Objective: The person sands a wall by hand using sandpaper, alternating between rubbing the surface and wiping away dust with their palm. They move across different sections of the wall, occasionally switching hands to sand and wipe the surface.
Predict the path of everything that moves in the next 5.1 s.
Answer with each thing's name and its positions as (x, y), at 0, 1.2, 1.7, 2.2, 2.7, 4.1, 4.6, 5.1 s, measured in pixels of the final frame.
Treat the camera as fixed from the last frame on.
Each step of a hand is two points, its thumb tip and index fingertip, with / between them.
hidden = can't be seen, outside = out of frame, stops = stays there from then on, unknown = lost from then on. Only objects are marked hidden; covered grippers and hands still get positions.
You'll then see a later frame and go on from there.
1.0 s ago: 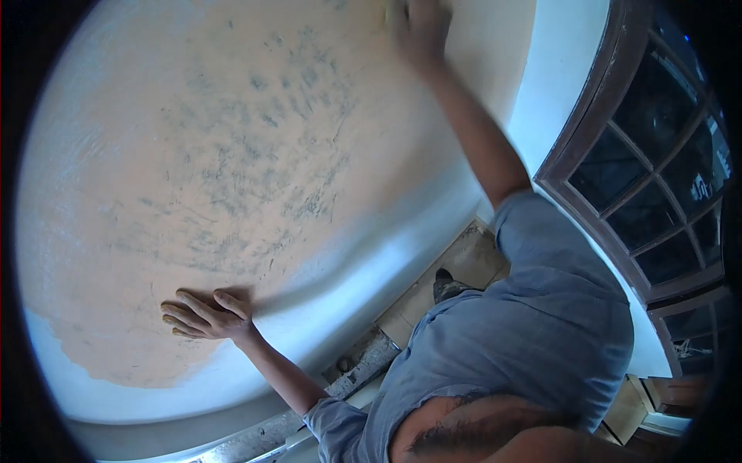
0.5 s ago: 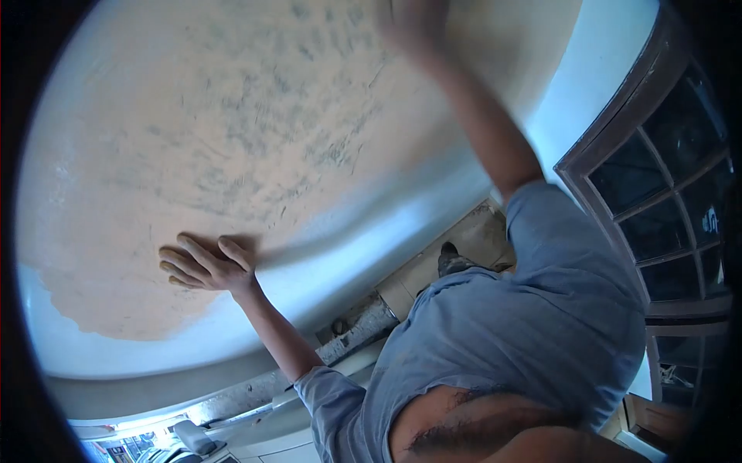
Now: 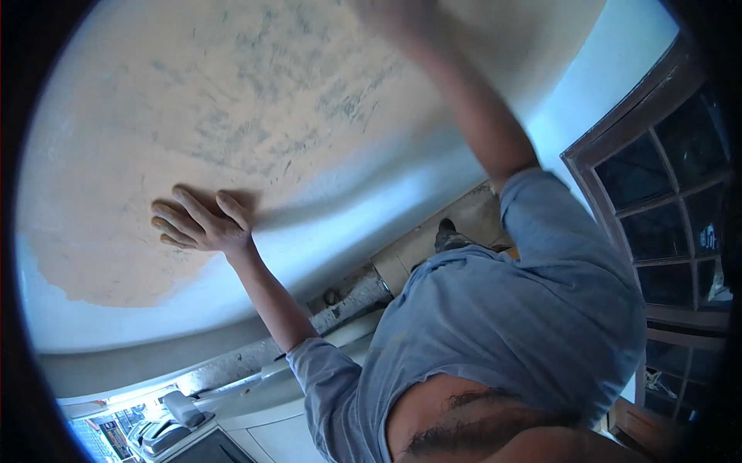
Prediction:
small piece of sandpaper: hidden (290, 153) (171, 131) hidden hidden hidden (348, 110) (437, 39)
left hand: (219, 193)/(174, 187) (216, 207)/(181, 195) (207, 212)/(169, 210) (208, 213)/(174, 204) (209, 214)/(169, 208) (202, 226)/(174, 214) stops
right hand: outside (272, 177)/(254, 173) (165, 159)/(138, 154) (115, 138)/(84, 136) (120, 127)/(88, 115) (244, 167)/(218, 158) (334, 124)/(321, 105) (421, 53)/(408, 30)

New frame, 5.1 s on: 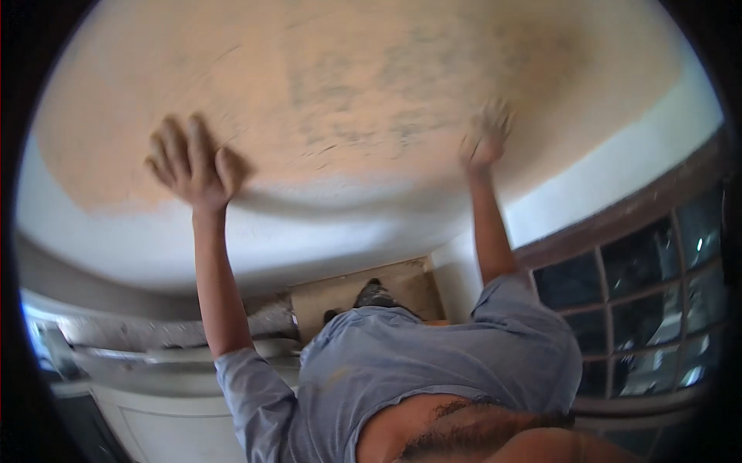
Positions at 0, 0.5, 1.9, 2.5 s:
small piece of sandpaper: (493, 120) (531, 127) hidden (595, 37)
right hand: (475, 123)/(477, 103) (517, 134)/(517, 116) (637, 54)/(649, 43) (559, 31)/(572, 10)

